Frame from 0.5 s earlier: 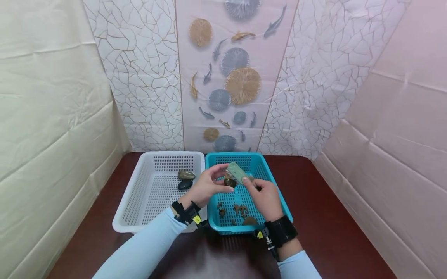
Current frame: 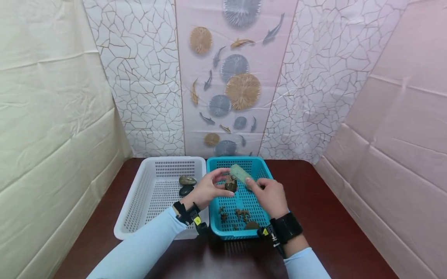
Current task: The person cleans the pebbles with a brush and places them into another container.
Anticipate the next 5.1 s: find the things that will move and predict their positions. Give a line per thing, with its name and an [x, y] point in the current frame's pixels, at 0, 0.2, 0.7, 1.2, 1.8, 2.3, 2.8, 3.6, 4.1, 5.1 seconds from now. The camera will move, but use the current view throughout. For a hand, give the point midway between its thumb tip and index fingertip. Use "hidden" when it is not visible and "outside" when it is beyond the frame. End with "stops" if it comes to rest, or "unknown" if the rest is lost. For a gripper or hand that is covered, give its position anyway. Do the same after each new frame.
right hand: [256, 187] [256, 188] [255, 191] [258, 192] [258, 192] [258, 193] [258, 194] [260, 193] [260, 196] [259, 198]

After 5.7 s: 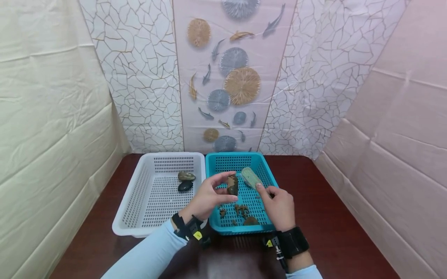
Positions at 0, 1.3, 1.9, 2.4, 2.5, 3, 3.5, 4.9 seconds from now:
green scrub brush: [253, 180] [250, 179] [244, 182] [245, 182] [247, 181] [249, 181] [252, 184] [244, 185]

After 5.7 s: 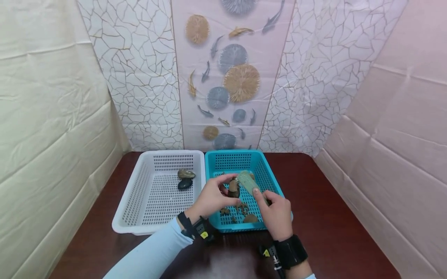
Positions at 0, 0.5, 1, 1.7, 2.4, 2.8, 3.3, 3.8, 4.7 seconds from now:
green scrub brush: [249, 184] [242, 187] [241, 180] [236, 181] [243, 177] [246, 179] stops
dark olive pebble: [234, 188] [235, 195] [232, 194] [228, 191] [227, 188] [224, 184] [224, 182] [223, 183] [228, 185]
left hand: [244, 187] [244, 190] [241, 192] [238, 189] [237, 188] [234, 183] [235, 181] [233, 183] [238, 183]
right hand: [263, 198] [260, 199] [256, 195] [254, 192] [257, 191] stops

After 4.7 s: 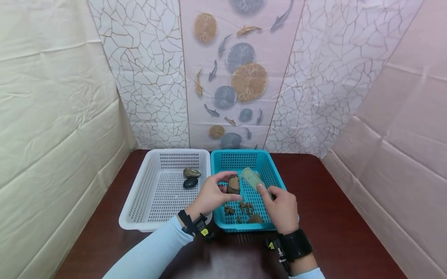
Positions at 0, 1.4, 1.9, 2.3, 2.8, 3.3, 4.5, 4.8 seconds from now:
green scrub brush: [253, 180] [249, 180] [254, 179] [257, 179] [242, 183] [237, 192] [231, 192] [230, 193]

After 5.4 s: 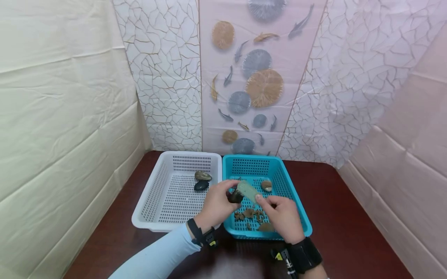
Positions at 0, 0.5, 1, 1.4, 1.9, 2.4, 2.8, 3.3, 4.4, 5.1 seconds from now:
green scrub brush: [249, 192] [271, 184] [259, 190] [268, 184] [263, 184] [255, 189] [264, 184] [300, 186] [299, 194] [302, 198]
dark olive pebble: [236, 195] [242, 186] [247, 193] [246, 187] [246, 181] [246, 181] [244, 178] [208, 179] hidden [197, 194]
left hand: [247, 192] [252, 185] [257, 187] [255, 184] [251, 172] [251, 174] [246, 171] [217, 180] [244, 180] [279, 230]
right hand: [268, 204] [283, 200] [277, 203] [282, 200] [276, 201] [275, 199] [281, 201] [310, 206] [309, 213] [313, 219]

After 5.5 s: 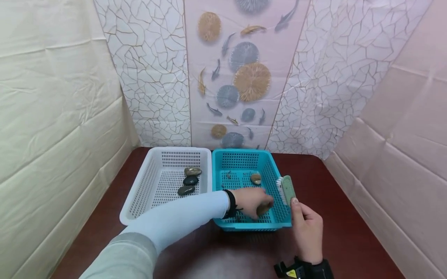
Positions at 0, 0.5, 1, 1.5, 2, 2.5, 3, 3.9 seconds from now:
green scrub brush: [288, 190] [288, 188] [278, 185] [265, 174] [263, 173] [255, 175] [247, 180] [249, 183]
brown mud-coated pebble: [264, 208] [255, 176] [247, 180] [248, 181] [241, 180] [237, 179] [237, 181] [238, 185]
left hand: [269, 209] [260, 175] [250, 175] [250, 176] [242, 174] [239, 172] [239, 175] [239, 178]
right hand: [298, 209] [299, 208] [290, 204] [276, 191] [273, 190] [268, 191] [266, 194] [269, 196]

